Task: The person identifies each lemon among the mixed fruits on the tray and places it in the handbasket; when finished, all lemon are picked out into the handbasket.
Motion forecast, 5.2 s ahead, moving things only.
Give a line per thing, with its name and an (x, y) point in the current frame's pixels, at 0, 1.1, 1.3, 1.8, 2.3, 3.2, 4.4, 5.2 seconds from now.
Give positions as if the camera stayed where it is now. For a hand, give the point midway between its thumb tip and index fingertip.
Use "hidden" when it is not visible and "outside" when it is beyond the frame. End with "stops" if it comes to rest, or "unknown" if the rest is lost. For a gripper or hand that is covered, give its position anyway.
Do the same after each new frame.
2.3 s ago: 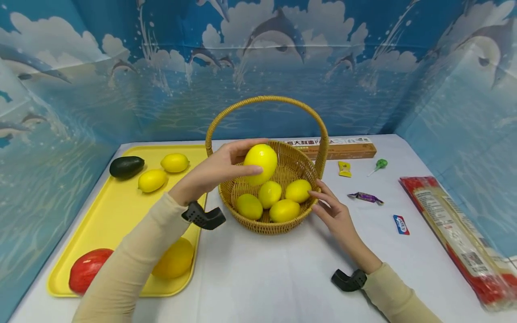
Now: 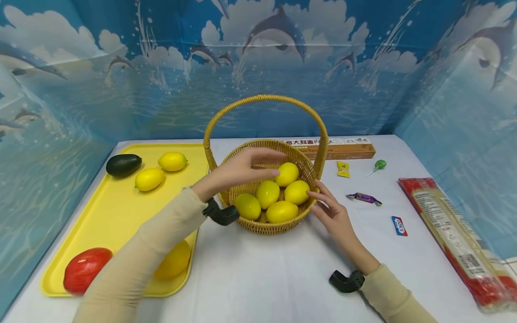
yellow lemon: (149, 179) (149, 179) (149, 179) (149, 179) (154, 184) (171, 179) (250, 172) (245, 182)
left hand: (289, 165) (152, 143) (155, 149) (162, 163) (169, 177) (184, 171) (266, 163) (263, 174)

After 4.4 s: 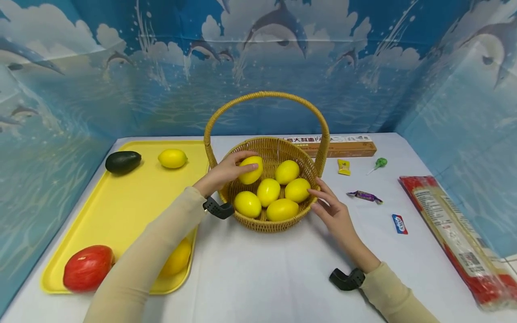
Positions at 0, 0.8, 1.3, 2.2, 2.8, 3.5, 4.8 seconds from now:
yellow lemon: (250, 170) (246, 180) stops
left hand: (266, 160) (264, 172) (263, 173) (243, 140) (155, 103) (175, 142) (185, 153)

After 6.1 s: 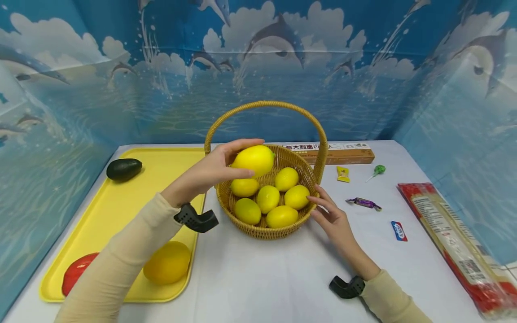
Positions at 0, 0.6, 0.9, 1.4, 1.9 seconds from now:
yellow lemon: (254, 161) (268, 163) (267, 165) (267, 169) (267, 171)
left hand: (267, 156) (282, 158) (280, 160) (280, 165) (277, 168)

